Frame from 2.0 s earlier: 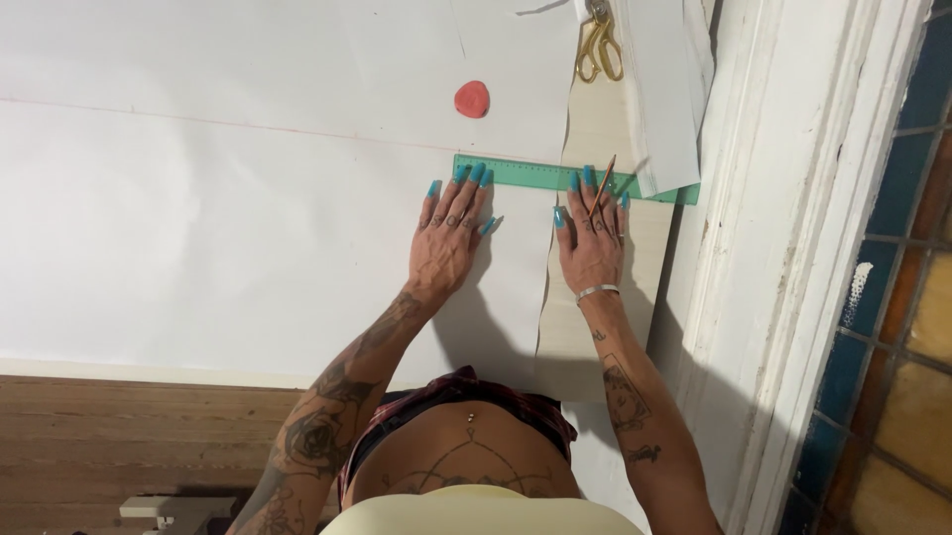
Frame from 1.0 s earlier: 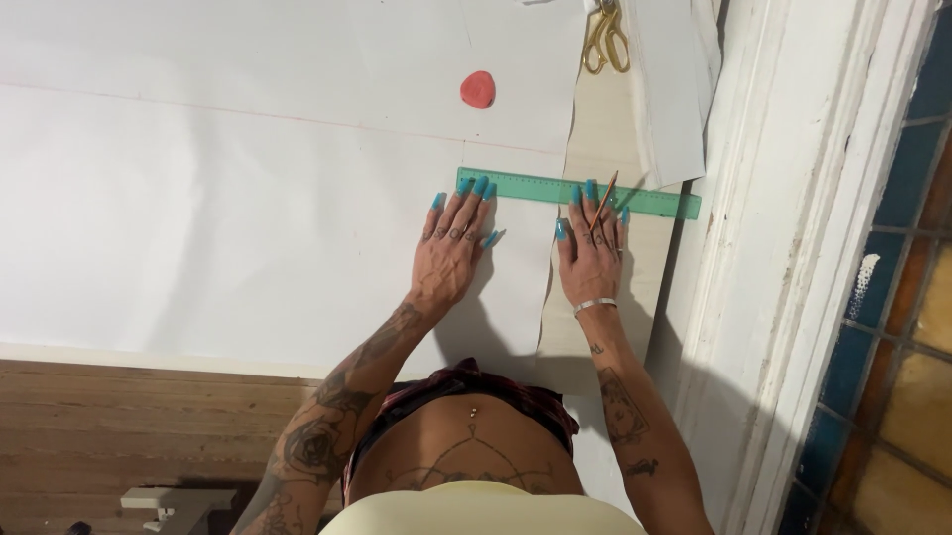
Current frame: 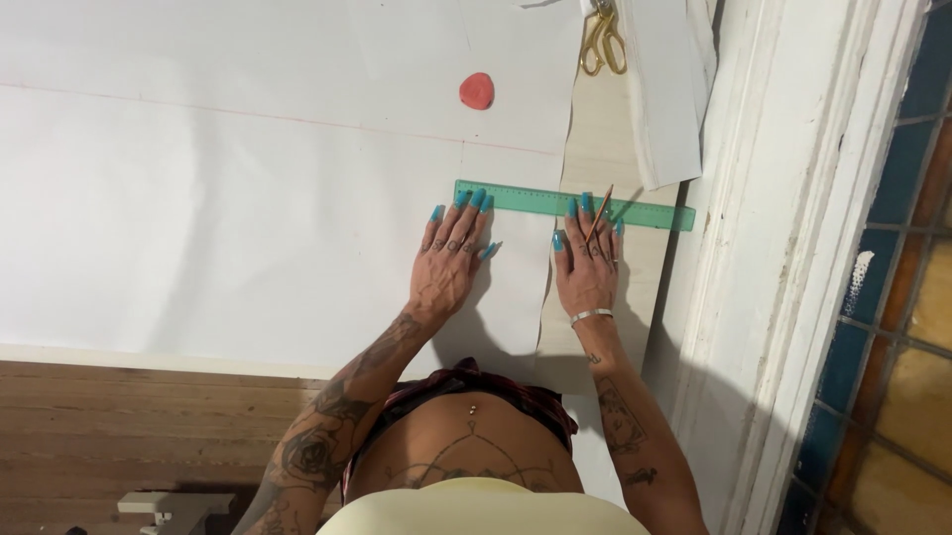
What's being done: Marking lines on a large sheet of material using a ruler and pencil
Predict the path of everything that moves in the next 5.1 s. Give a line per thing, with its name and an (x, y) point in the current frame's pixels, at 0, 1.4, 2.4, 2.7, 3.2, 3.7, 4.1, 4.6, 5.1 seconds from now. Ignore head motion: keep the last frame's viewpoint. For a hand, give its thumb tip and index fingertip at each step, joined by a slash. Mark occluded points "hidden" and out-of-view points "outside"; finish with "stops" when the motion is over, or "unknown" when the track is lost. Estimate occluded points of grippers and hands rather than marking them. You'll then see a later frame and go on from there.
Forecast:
green transparent ruler: (574, 205) (573, 224) (571, 231) (572, 233) (571, 237) (570, 240) stops
thin copper-colored pencil: (598, 215) (595, 235) (594, 245) (594, 245) (594, 250) (593, 253) stops
left hand: (491, 246)/(491, 208) (488, 267)/(486, 230) (485, 274)/(485, 239) (485, 276)/(484, 241) (485, 280)/(485, 244) (484, 284)/(482, 248) stops
right hand: (560, 243)/(567, 214) (557, 260)/(566, 231) (559, 267)/(564, 239) (558, 269)/(564, 239) (557, 272)/(564, 244) (558, 276)/(564, 248) stops

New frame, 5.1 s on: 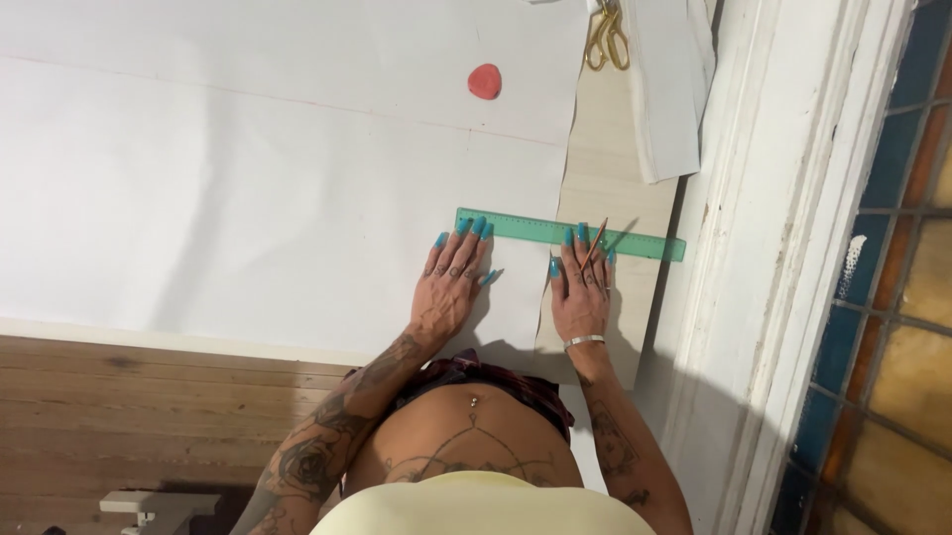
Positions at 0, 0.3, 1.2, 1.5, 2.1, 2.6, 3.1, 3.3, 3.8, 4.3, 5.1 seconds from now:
green transparent ruler: (571, 235) (571, 234) (572, 234) (571, 234) (573, 231) (571, 232) (557, 232) (553, 233) stops
thin copper-colored pencil: (593, 247) (593, 248) (593, 249) (594, 249) (597, 246) (597, 245) (624, 256) (613, 227) (485, 180) (493, 193) (493, 196)
left hand: (486, 276)/(486, 240) (486, 277)/(485, 241) (504, 277)/(495, 234) (505, 275)/(495, 234) (503, 273)/(498, 234) (503, 272)/(503, 235) (506, 275)/(498, 235) (503, 275)/(493, 236) stops
right hand: (557, 269)/(563, 241) (557, 270)/(564, 243) (557, 271)/(564, 245) (557, 270)/(564, 244) (558, 267)/(566, 243) (557, 267)/(566, 241) (567, 268)/(591, 237) (622, 260)/(625, 214) (503, 170)/(491, 180) (484, 185)/(483, 192) (480, 190)/(481, 203)

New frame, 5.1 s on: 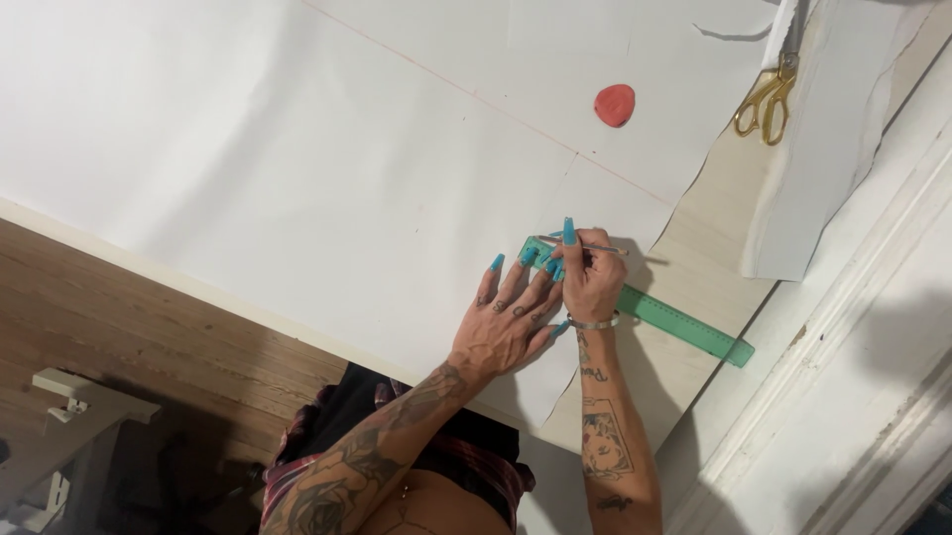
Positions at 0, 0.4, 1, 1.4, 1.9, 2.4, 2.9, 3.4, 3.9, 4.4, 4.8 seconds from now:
green transparent ruler: (638, 303) (638, 303) (637, 302) (638, 301) (644, 309) (636, 317) (616, 359) (614, 364) stops
thin copper-colored pencil: (583, 244) (583, 243) (582, 243) (583, 243) (656, 280) (644, 353) (622, 398) (619, 407) (619, 410) (617, 404) (616, 402)
left hand: (559, 329)/(569, 282) (559, 329)/(569, 280) (558, 328)/(566, 281) (557, 328)/(568, 281) (568, 325)/(579, 279) (572, 339)/(581, 294) (537, 378)/(547, 342) (532, 379)/(544, 347) stops
right hand: (572, 232)/(564, 244) (572, 233)/(564, 244) (572, 232)/(564, 244) (571, 232)/(564, 243) (637, 289)/(633, 267) (611, 354)/(641, 331) (589, 391)/(619, 369) (588, 398)/(616, 378) stops

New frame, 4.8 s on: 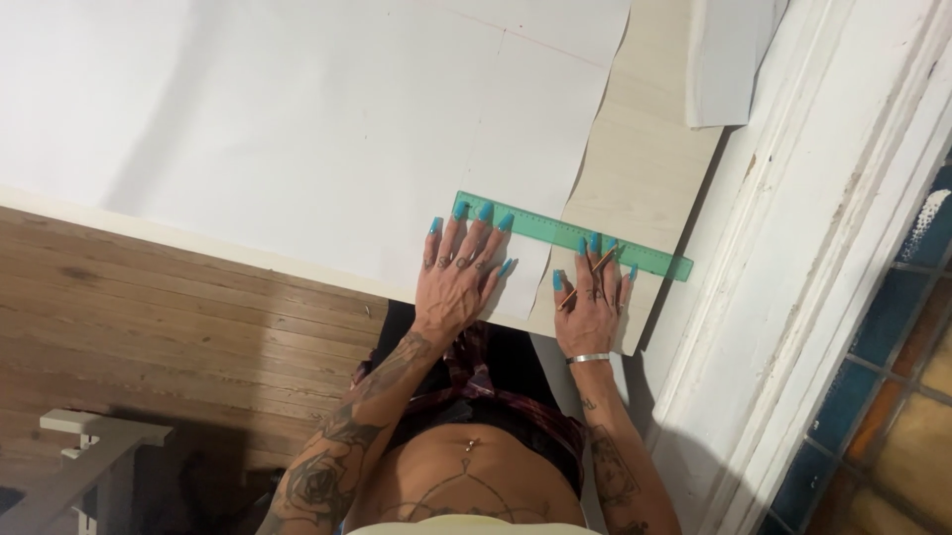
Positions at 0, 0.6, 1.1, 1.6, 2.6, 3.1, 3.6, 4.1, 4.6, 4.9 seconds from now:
green transparent ruler: (573, 236) (562, 239) (550, 231) (542, 228) (544, 229) (552, 229) (567, 253) (555, 286) stops
thin copper-colored pencil: (589, 275) (588, 278) (506, 189) (501, 191) (498, 190) (578, 250) (587, 286) (572, 316) stops
left hand: (500, 268)/(503, 231) (498, 266)/(497, 226) (491, 260)/(490, 222) (487, 258)/(488, 218) (490, 259)/(490, 219) (493, 258)/(492, 221) (500, 277)/(503, 242) (483, 310)/(489, 282) stops
right hand: (559, 279)/(579, 252) (561, 282)/(581, 257) (491, 182)/(490, 181) (485, 182)/(484, 192) (482, 181)/(482, 194) (559, 248)/(567, 226) (561, 288)/(576, 263) (552, 322)/(561, 295) stops

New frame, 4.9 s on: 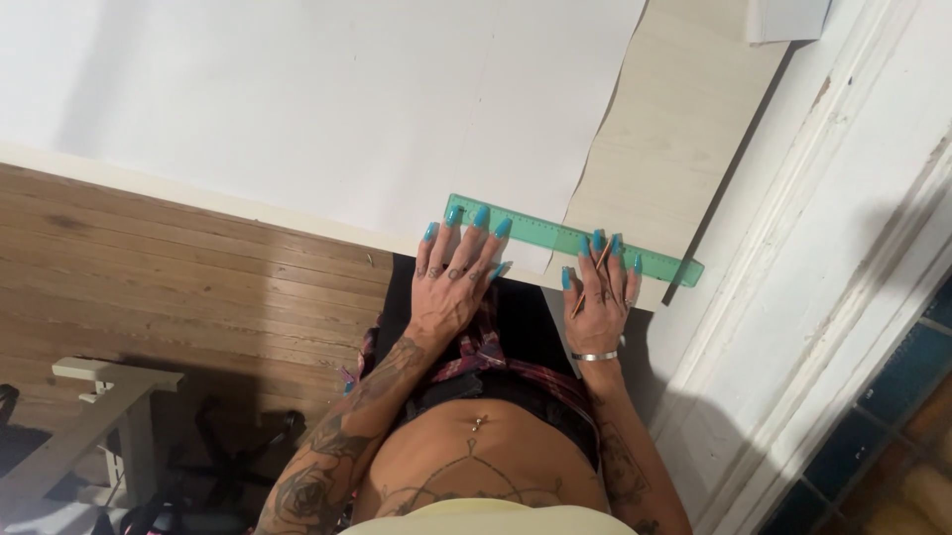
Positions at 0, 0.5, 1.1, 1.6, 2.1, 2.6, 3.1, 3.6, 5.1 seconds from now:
green transparent ruler: (574, 241) (574, 240) (574, 240) (573, 240) (571, 241) (570, 240) (568, 242) (558, 238) (543, 240)
thin copper-colored pencil: (591, 276) (590, 275) (589, 275) (587, 276) (589, 275) (590, 275) (587, 275) (559, 244) (492, 199)
left hand: (493, 269)/(500, 240) (495, 268)/(501, 238) (495, 267)/(500, 238) (495, 268)/(500, 238) (493, 269)/(497, 240) (492, 268)/(496, 240) (490, 269)/(493, 239) (488, 269)/(490, 239) (476, 270)/(481, 238)
right hand: (569, 277)/(583, 252) (570, 277)/(579, 251) (572, 281)/(580, 252) (567, 277)/(576, 248) (570, 279)/(579, 251) (569, 278)/(579, 252) (567, 280)/(578, 252) (538, 222)/(526, 207) (478, 188)/(477, 197)

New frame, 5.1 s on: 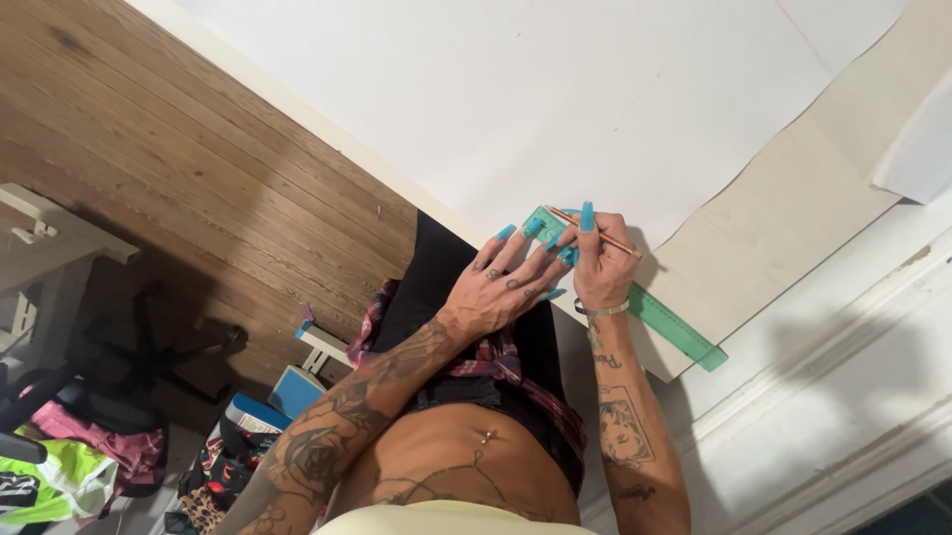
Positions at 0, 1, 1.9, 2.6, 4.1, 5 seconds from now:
green transparent ruler: (628, 293) (624, 323) (613, 336) (612, 336) (607, 341) (600, 344)
thin copper-colored pencil: (592, 232) (629, 352) (619, 357) (617, 359) (626, 375) (562, 279)
left hand: (546, 293)/(566, 265) (544, 319)/(562, 290) (534, 331)/(554, 303) (530, 330)/(548, 300) (524, 330)/(545, 305) (517, 328)/(534, 303)
right hand: (586, 217)/(575, 222) (596, 341)/(616, 323) (587, 353)/(605, 335) (587, 353)/(607, 335) (600, 364)/(624, 341) (550, 268)/(548, 266)

